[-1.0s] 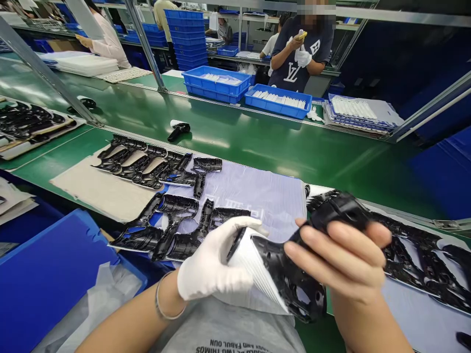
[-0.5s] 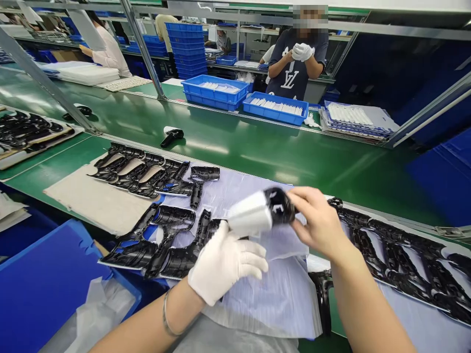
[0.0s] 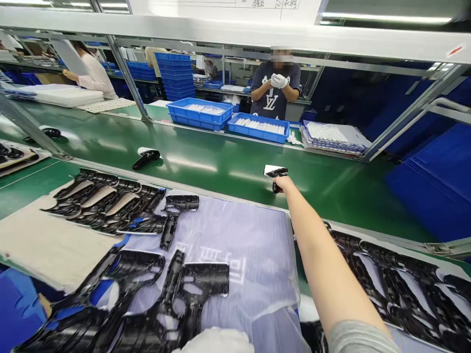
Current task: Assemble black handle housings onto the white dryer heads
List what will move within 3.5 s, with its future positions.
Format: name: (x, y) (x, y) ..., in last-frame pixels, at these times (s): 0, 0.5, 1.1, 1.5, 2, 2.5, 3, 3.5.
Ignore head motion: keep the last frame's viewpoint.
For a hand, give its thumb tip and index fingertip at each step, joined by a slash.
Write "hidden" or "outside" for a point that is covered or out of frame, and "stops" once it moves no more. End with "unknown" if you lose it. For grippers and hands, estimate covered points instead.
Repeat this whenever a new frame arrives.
assembled black and white dryer shell: (276, 176) (261, 180) (219, 193) stops
black and white dryer housing half: (179, 208) (179, 208) (177, 205) (177, 199) (251, 259) outside outside outside
black and white dryer housing half: (146, 219) (146, 219) (144, 223) (88, 199) (141, 289) outside outside outside
right hand: (272, 177)/(274, 178) (259, 178)/(262, 176) (161, 224)/(164, 216) (155, 219)/(163, 216) (244, 290)/(249, 272) outside/(248, 328) outside/(240, 346) outside

